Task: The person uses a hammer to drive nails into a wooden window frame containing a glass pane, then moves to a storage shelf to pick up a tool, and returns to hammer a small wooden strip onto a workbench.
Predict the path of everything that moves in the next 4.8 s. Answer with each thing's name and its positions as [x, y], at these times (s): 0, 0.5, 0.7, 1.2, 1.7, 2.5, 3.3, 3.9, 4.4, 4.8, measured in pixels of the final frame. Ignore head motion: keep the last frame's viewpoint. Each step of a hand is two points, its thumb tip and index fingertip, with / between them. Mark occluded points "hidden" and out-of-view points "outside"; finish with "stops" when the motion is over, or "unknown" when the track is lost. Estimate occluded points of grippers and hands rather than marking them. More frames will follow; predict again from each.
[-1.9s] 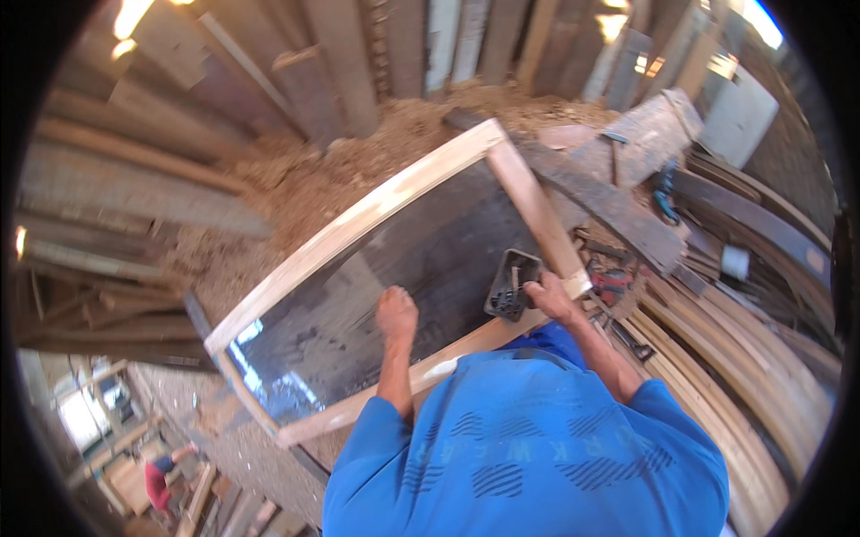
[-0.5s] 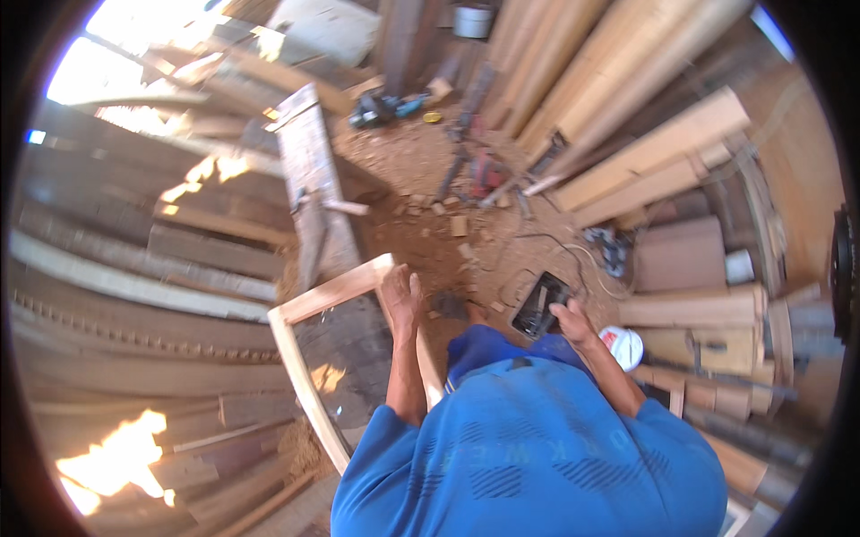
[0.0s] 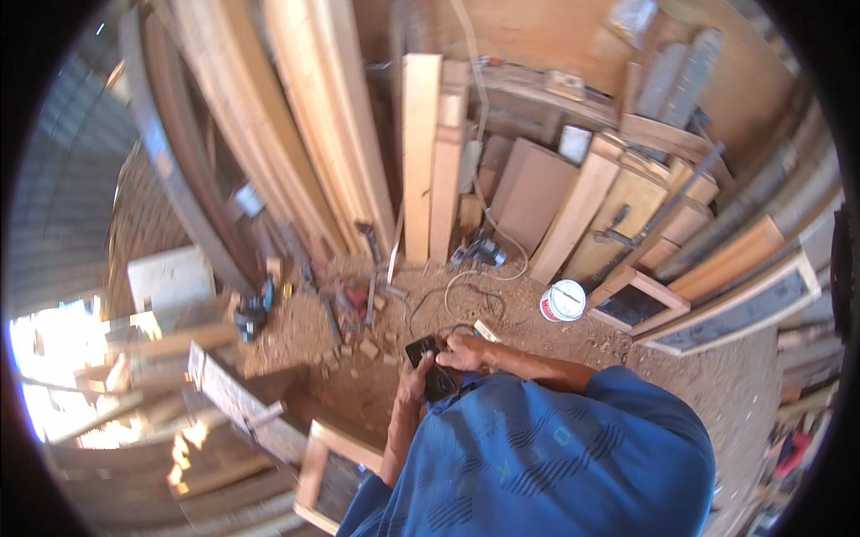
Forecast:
small black plastic tray: [433, 367] [421, 329] [426, 324] [432, 277] [499, 196] [532, 76] [526, 69] [526, 69] [526, 69] hidden
left hand: [431, 353]/[434, 347] [415, 320]/[417, 315] [416, 322]/[420, 314] [422, 273]/[430, 268] [486, 196]/[482, 193] [477, 289]/[463, 297] [465, 304]/[460, 311] [466, 311]/[462, 312] [408, 356]/[404, 356] [401, 377]/[396, 379]
right hand: [443, 360]/[448, 355] [443, 343]/[444, 328] [449, 344]/[444, 326] [477, 247]/[480, 240] [510, 208]/[507, 201] [541, 84]/[541, 89] [528, 97]/[532, 96] [514, 283]/[516, 287] [467, 328]/[470, 326] [439, 307]/[438, 301]

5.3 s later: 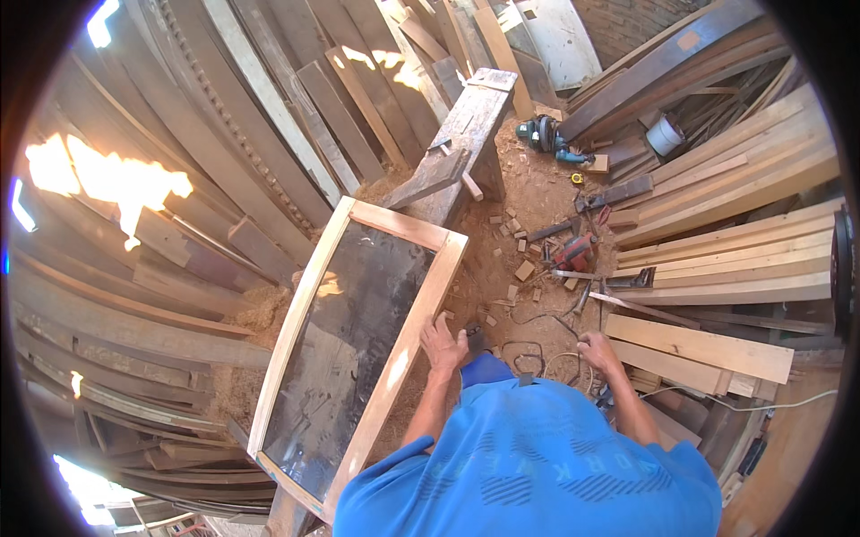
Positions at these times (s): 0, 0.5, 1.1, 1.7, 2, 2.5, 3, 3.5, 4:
long dark wooden plank: [427, 181] [427, 181] [427, 181] [420, 198] [420, 197] [419, 200] [421, 207] [418, 209] [411, 206]
left hand: [462, 333]/[443, 313] [446, 322]/[433, 297] [434, 314]/[428, 302] [429, 305]/[427, 312] [427, 305]/[426, 312] [428, 308]/[427, 315] [426, 308]/[425, 317] [427, 303]/[426, 308] [444, 285]/[448, 289]
right hand: [580, 345]/[581, 344] [529, 283]/[531, 282] [475, 143]/[477, 147] [419, 200]/[439, 193] [430, 197]/[446, 189] [464, 207]/[467, 194] [466, 218]/[476, 209] stops

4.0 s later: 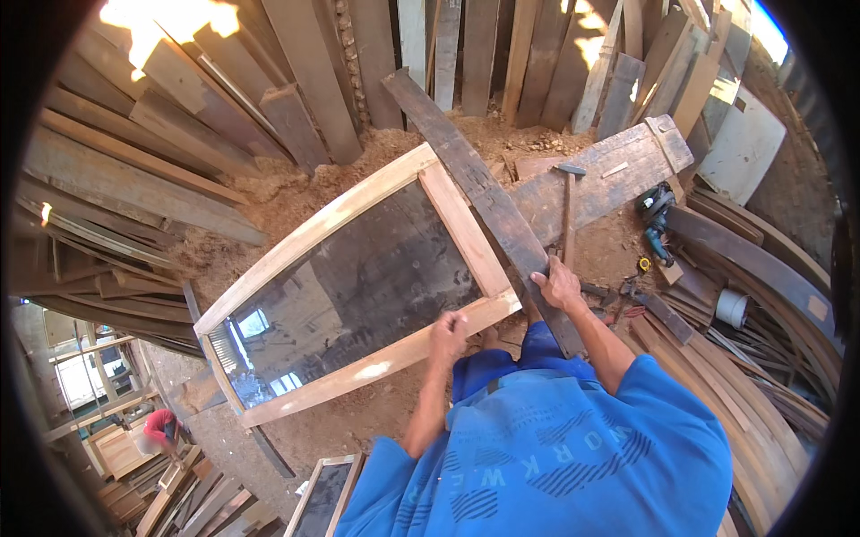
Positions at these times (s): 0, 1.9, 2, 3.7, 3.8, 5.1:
long dark wooden plank: [494, 208] [503, 212] [503, 211] [502, 211] [502, 212] [501, 231]
left hand: [466, 319]/[467, 322] [534, 259]/[507, 231] [528, 256]/[501, 228] [389, 159]/[380, 168] stops
right hand: [535, 275]/[551, 266] [569, 247]/[579, 240] [567, 241]/[576, 229] [553, 269]/[559, 271] [557, 270]/[561, 271] [555, 311]/[563, 315]

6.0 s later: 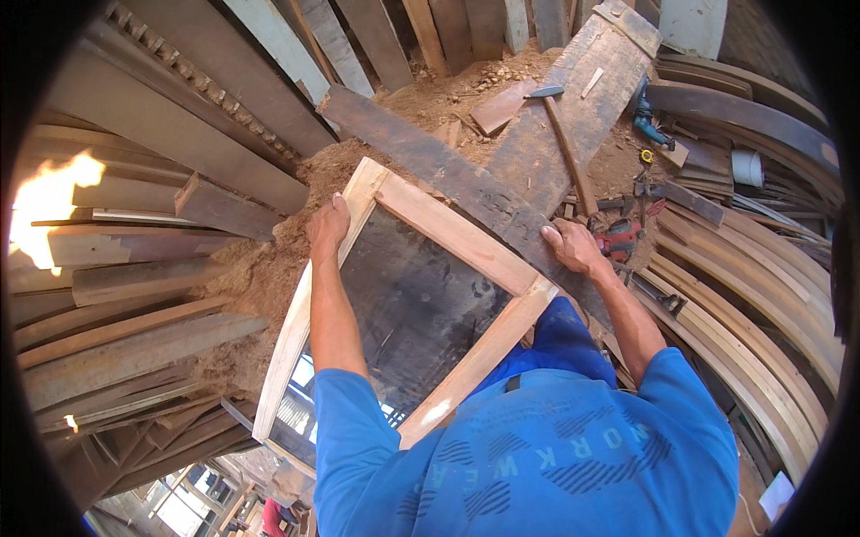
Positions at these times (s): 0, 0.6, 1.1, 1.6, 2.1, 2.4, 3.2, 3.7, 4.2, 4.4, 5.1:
long dark wooden plank: [484, 197] [481, 196] [472, 202] [472, 209] [471, 215] [470, 215] [466, 219] [465, 218] [467, 216] [465, 212] [486, 224]
left hand: [337, 195]/[332, 209] [334, 191]/[334, 209] [331, 193]/[333, 213] [326, 196]/[330, 213] [326, 197]/[328, 211] [323, 195]/[326, 213] [329, 198]/[330, 213] [328, 198]/[331, 215] [333, 195]/[335, 211] [340, 200]/[330, 200] [513, 321]/[520, 328]
right hand: [545, 229]/[555, 234] [544, 228]/[556, 237] [540, 234]/[552, 241] [539, 238]/[547, 244] [538, 239]/[546, 245] [537, 246]/[540, 250] [528, 258]/[528, 267] [529, 258]/[530, 266] [527, 257]/[528, 262] [527, 255]/[528, 258] [553, 278]/[555, 275]

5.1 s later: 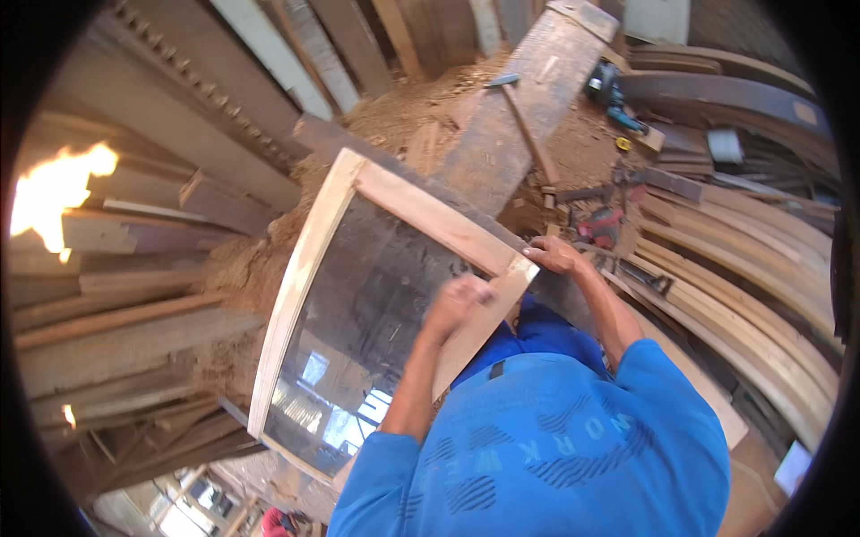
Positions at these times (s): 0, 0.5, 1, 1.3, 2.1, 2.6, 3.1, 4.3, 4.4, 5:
large wooden window frame with glass: [370, 322] [370, 322] [352, 307] [354, 314] [349, 303] [350, 309] [350, 309] [343, 320] stops
long dark wooden plank: [460, 205] [482, 213] [485, 154] [468, 146] [492, 231] stops
left hand: [484, 288]/[492, 294] [481, 333]/[492, 327] [426, 374]/[430, 365] [429, 374]/[432, 364] [399, 398]/[410, 386] [399, 400]/[407, 378] [401, 399]/[408, 377] [448, 317]/[453, 310] [450, 316]/[454, 308] [460, 317]/[461, 304]
right hand: [527, 253]/[530, 252] [534, 241]/[536, 237] [527, 192]/[531, 185] [521, 181]/[530, 175] [602, 205]/[594, 201] [632, 282]/[631, 285] [595, 261]/[593, 256] [641, 258]/[637, 259] [640, 252]/[636, 250] [585, 202]/[580, 176]

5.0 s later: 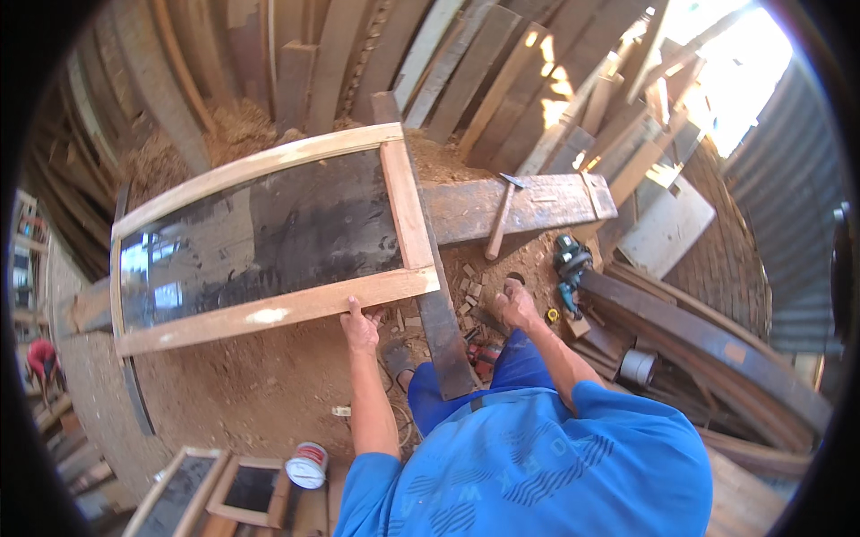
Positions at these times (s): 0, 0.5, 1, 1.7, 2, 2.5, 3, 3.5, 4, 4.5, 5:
large wooden window frame with glass: [262, 238] [243, 254] [250, 251] [268, 251] [274, 255] [274, 255] [274, 255] [274, 255] [267, 257] [265, 254] [258, 254]
long dark wooden plank: [429, 248] [429, 248] [429, 248] [429, 248] [429, 248] [419, 217] [419, 214] [421, 207] [421, 195] stops
left hand: [351, 294]/[356, 293] [339, 319]/[343, 325] [375, 315]/[374, 321] [406, 311]/[399, 311] [444, 313]/[400, 326] [448, 322]/[412, 326] [446, 323]/[409, 327] [446, 326]/[411, 330] [375, 320]/[377, 318] [377, 321]/[380, 312] [374, 313]/[375, 308]
right hand: [502, 292]/[511, 276] [501, 249]/[494, 229] [531, 232]/[529, 234] [432, 168]/[434, 173] [427, 166]/[426, 171] [420, 176]/[418, 180] [417, 160]/[416, 164] [407, 156]/[407, 163] [396, 154]/[395, 162] [399, 148]/[400, 154] [398, 148]/[396, 154]

